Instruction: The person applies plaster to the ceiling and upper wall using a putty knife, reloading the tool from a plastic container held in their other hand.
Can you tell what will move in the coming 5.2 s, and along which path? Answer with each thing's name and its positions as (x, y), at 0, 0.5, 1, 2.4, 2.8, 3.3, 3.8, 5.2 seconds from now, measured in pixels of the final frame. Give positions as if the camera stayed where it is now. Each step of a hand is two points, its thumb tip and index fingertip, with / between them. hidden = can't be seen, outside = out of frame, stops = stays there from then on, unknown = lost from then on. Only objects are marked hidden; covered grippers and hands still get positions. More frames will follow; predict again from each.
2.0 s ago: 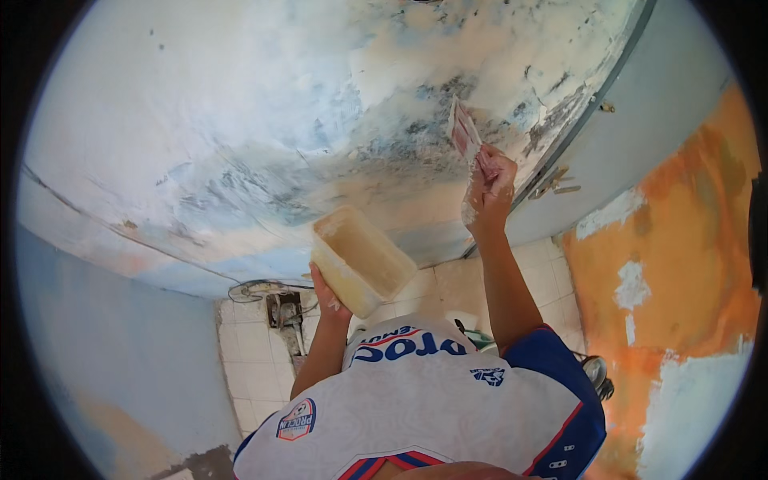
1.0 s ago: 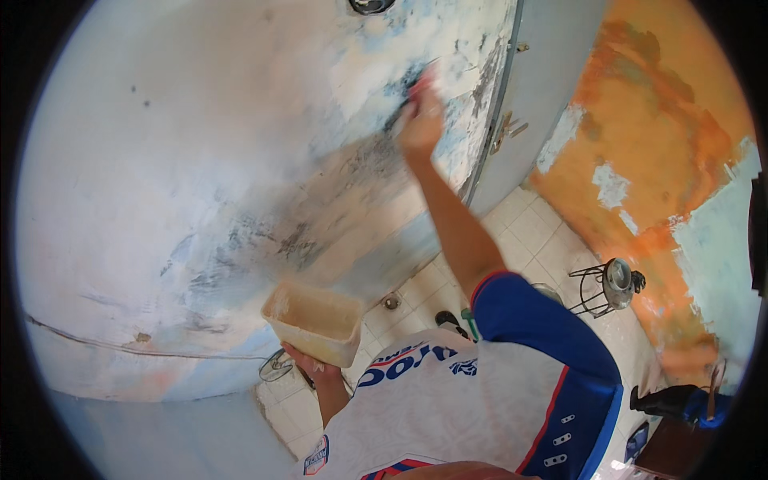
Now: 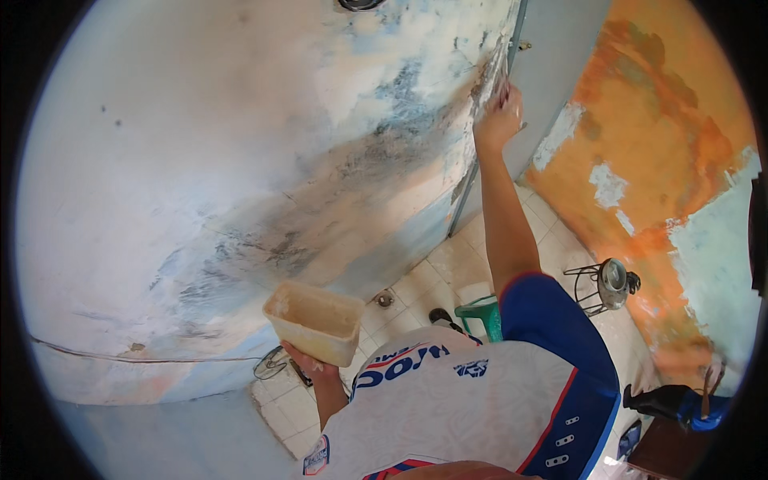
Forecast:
red plastic putty knife: (498, 74) (480, 84) (456, 94) (446, 55) (427, 172) (436, 151) outside outside
yellowish plastic plaster container: (313, 322) (330, 305) (343, 298) (376, 297) (366, 302) (384, 282) (387, 276) (398, 278)
left hand: (283, 344)/(296, 316) (296, 327)/(310, 299) (308, 322)/(319, 294) (339, 325)/(344, 300) (333, 332)/(337, 304) (350, 312)/(355, 282) (353, 305)/(358, 279) (367, 308)/(369, 282)
right hand: (500, 96)/(506, 84) (482, 103)/(485, 95) (461, 118)/(460, 105) (455, 81)/(450, 70) (442, 189)/(433, 185) (446, 167)/(437, 161) outside (518, 17)/(519, 2)

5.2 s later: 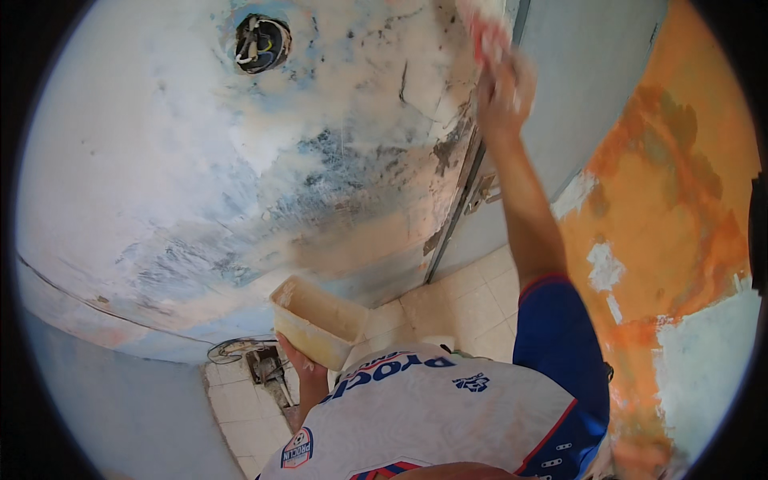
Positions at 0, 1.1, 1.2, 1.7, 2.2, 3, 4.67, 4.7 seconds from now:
red plastic putty knife: (485, 34) (408, 208) (407, 202) outside (370, 90) (301, 292) (299, 297) (305, 290)
yellowish plastic plaster container: (318, 320) (318, 325) (318, 325) (298, 340) (286, 369) (265, 359) (273, 336) (275, 335)
right hand: (488, 66)/(483, 45) (410, 228)/(407, 222) (415, 218)/(414, 210) (361, 34)/(337, 16) (401, 119)/(392, 106) (321, 304)/(323, 281) (317, 302)/(310, 273) (324, 296)/(317, 268)

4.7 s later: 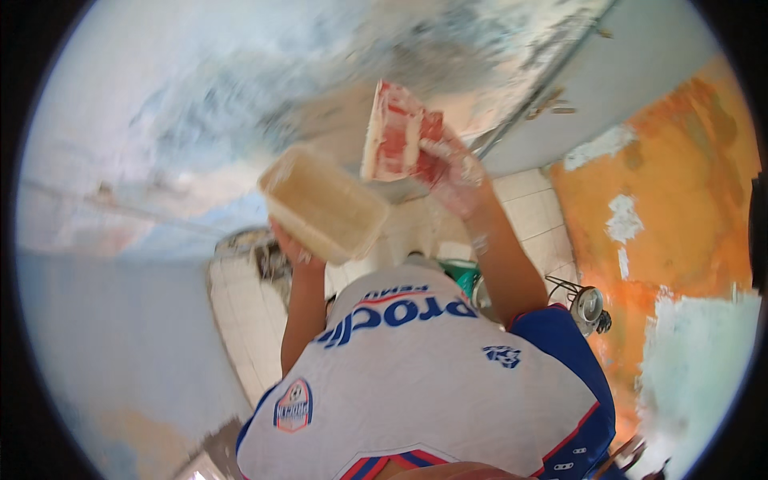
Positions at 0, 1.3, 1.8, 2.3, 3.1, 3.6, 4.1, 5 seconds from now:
red plastic putty knife: (398, 136) (471, 13) (547, 91) (475, 26) (582, 55) (580, 40) (573, 22) (593, 33)
yellowish plastic plaster container: (323, 204) (276, 212) (228, 218) (240, 209) (290, 188) (316, 184) (325, 180) (329, 181)
left hand: (271, 217)/(292, 189) (236, 231)/(252, 203) (227, 243)/(218, 215) (243, 231)/(224, 209) (281, 197)/(265, 180) (290, 192)/(300, 180) (320, 195)/(301, 180) (297, 191)/(317, 175)
right hand: (427, 143)/(415, 114) (464, 41)/(477, 17) (542, 96)/(557, 93) (454, 45)/(473, 27) (571, 49)/(566, 57) (565, 48)/(576, 37) (556, 35)/(557, 28) (578, 43)/(583, 35)

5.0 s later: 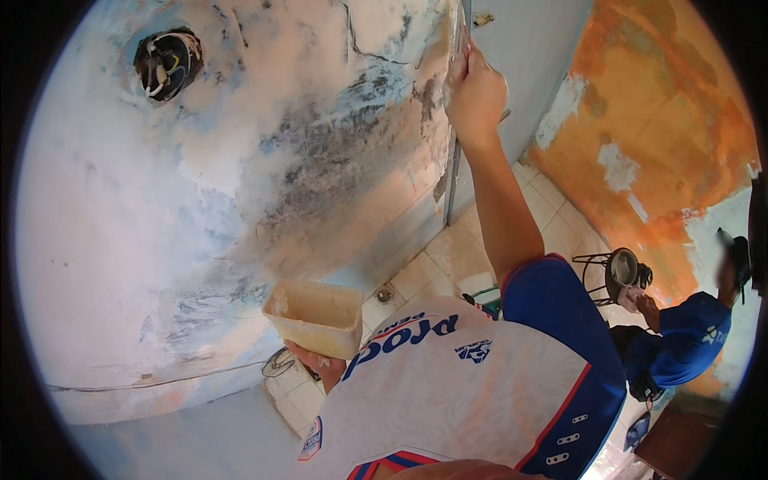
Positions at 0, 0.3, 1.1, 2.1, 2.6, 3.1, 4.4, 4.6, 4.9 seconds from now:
red plastic putty knife: (463, 36) (356, 113) (417, 40) (449, 80) (342, 197) (277, 241) (301, 233) (391, 102) (256, 280)
yellowish plastic plaster container: (313, 318) (310, 323) (322, 328) (287, 372) (277, 391) (270, 399) (276, 395) (277, 400) (271, 400)
left hand: (292, 340)/(302, 316) (287, 347)/(293, 322) (316, 350)/(298, 333) (292, 390)/(270, 375) (293, 409)/(258, 390) (281, 415)/(252, 402) (278, 416)/(259, 396) (294, 418)/(262, 402) (294, 414)/(254, 399)
right hand: (454, 62)/(455, 48) (383, 135)/(382, 108) (416, 79)/(421, 56) (438, 89)/(449, 72) (343, 212)/(350, 198) (286, 260)/(289, 241) (300, 247)/(301, 235) (382, 129)/(387, 132) (269, 289)/(261, 278)

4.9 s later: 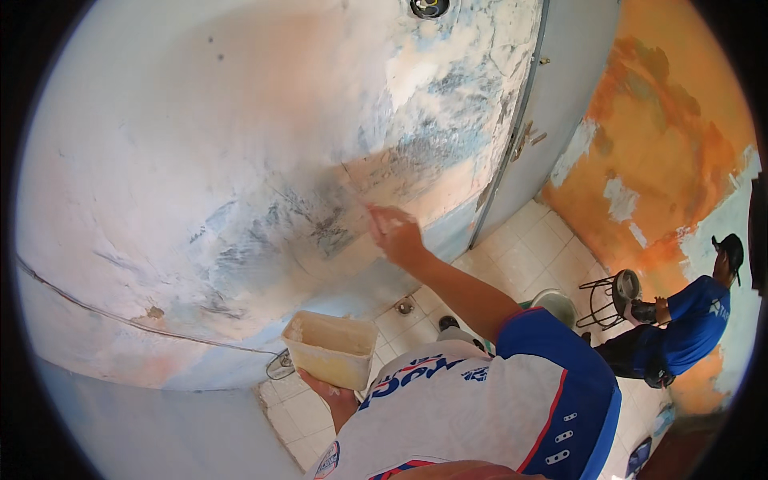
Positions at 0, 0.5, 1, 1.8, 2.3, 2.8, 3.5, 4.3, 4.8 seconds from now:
red plastic putty knife: (364, 204) (367, 189) (418, 138) (436, 214) (452, 235) (459, 230) (447, 217) (477, 134) (517, 90)
yellowish plastic plaster container: (330, 348) (333, 351) (340, 340) hidden hidden hidden (422, 247) (425, 255) (378, 292)
left hand: (354, 367)/(306, 347) (349, 369)/(307, 353) (320, 363)/(319, 339) unknown
right hand: (373, 215)/(371, 202) (368, 218)/(368, 204) (411, 168)/(415, 156) (464, 196)/(444, 172) (469, 220)/(443, 208) (469, 210)/(445, 201) (455, 196)/(437, 195) (499, 147)/(492, 135) (522, 107)/(518, 100)

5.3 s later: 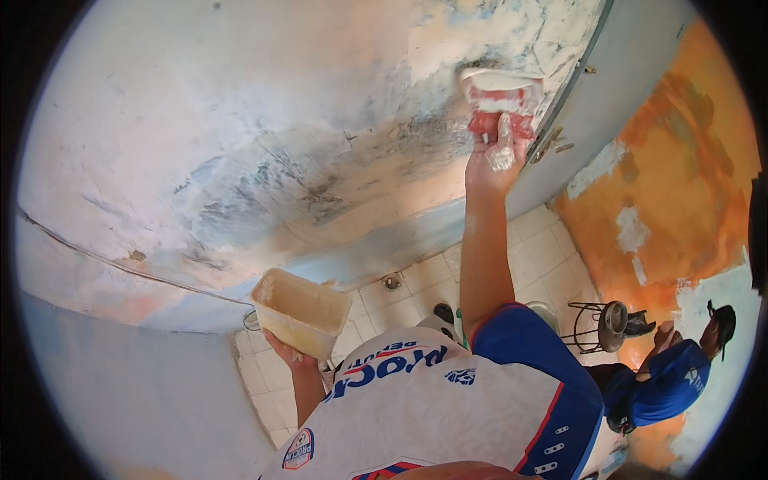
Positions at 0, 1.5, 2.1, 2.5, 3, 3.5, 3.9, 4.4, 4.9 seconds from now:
red plastic putty knife: (500, 102) (505, 68) (515, 54) (426, 151) (409, 160) (420, 112) (526, 120) (430, 200) (385, 179)
yellowish plastic plaster container: (301, 312) hidden (305, 311) (302, 302) (300, 305) (306, 304) (311, 304) (318, 304) (340, 284)
right hand: (506, 120)/(512, 108) (493, 97)/(500, 80) (508, 78)/(518, 60) (436, 172)/(434, 155) (407, 183)/(404, 165) (422, 135)/(422, 112) (519, 130)/(523, 117) (427, 204)/(426, 190) (395, 205)/(386, 189)

